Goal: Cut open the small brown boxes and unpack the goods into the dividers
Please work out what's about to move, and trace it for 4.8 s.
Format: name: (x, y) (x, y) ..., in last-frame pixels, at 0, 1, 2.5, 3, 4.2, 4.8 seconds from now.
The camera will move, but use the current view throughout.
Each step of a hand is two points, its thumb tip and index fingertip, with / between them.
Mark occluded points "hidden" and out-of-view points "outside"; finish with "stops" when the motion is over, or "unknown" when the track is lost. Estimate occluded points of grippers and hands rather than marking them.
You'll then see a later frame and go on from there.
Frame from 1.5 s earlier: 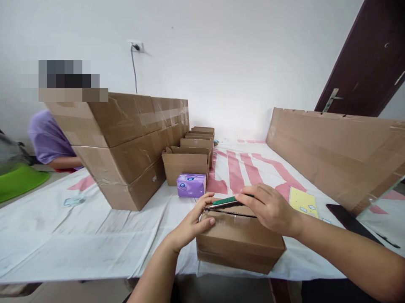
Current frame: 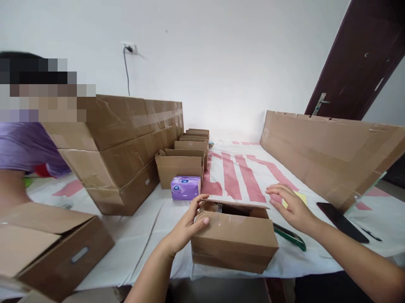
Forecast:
small brown cardboard box: (233, 237) (239, 235) (253, 235) (256, 230) (204, 203) (185, 178)
yellow snack box: hidden hidden (249, 234) (249, 234) (269, 176) (252, 217)
left hand: (208, 217)/(208, 197) (213, 217)/(213, 198) (235, 282)/(243, 257) (228, 256)/(238, 257) (186, 206)/(185, 208) (229, 222)/(222, 202)
right hand: (272, 200)/(267, 194) (275, 232)/(271, 238) (302, 284)/(273, 246) (296, 225)/(298, 232) (300, 183)/(293, 163) (266, 211)/(259, 197)

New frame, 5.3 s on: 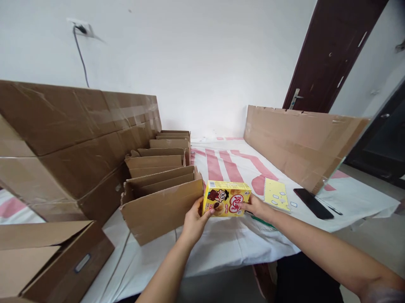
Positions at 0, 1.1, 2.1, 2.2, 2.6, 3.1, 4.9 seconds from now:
yellow snack box: (227, 200) (181, 223) (162, 219) (161, 217) (161, 209) (160, 205) (149, 196)
right hand: (238, 204)/(234, 194) (193, 227)/(198, 210) (188, 238)/(187, 215) (188, 238)/(188, 216) (189, 238)/(187, 221) (188, 240)/(185, 226) unknown

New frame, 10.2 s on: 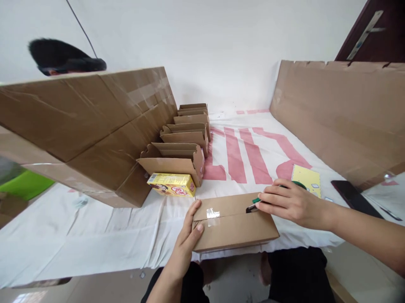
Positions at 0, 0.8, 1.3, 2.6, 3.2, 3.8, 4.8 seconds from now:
green utility knife: (272, 196) (277, 210) (302, 208) stops
small brown cardboard box: (234, 223) (236, 223) (234, 236) (228, 229) (232, 220) (237, 215) (237, 224)
left hand: (200, 220)/(198, 202) (196, 242)/(199, 235) (218, 280)/(228, 278) unknown
right hand: (273, 205)/(259, 208) (280, 210)/(272, 208) (288, 268)/(262, 235) (274, 234)/(274, 225) (277, 234)/(274, 226) (279, 233)/(275, 227) (271, 235)/(268, 224)

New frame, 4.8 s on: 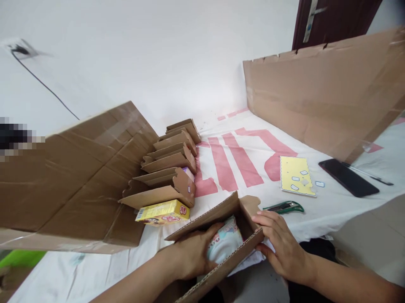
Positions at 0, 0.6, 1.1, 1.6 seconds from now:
small brown cardboard box: (215, 248) (203, 254) (194, 248) (178, 262)
pink and blue wet wipes pack: (223, 242) (209, 250) (155, 236) (181, 212)
left hand: (220, 273)/(222, 225) (202, 279)/(202, 219) (149, 249)/(139, 211) (176, 222)/(166, 193)
right hand: (262, 244)/(255, 233) (249, 251)/(240, 247) (217, 257)/(213, 247) (221, 187)/(212, 173)

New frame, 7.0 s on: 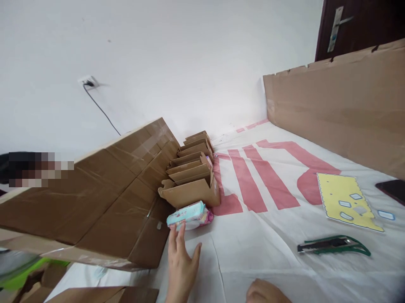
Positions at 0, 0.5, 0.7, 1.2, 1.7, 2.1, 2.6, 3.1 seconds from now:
green utility knife: (334, 246) (334, 246) (334, 246) (334, 246) (321, 247) (303, 216) (241, 248) (331, 237)
small brown cardboard box: (104, 295) (137, 295) (147, 295) (170, 295) (256, 278) (262, 278) (261, 286) (266, 274)

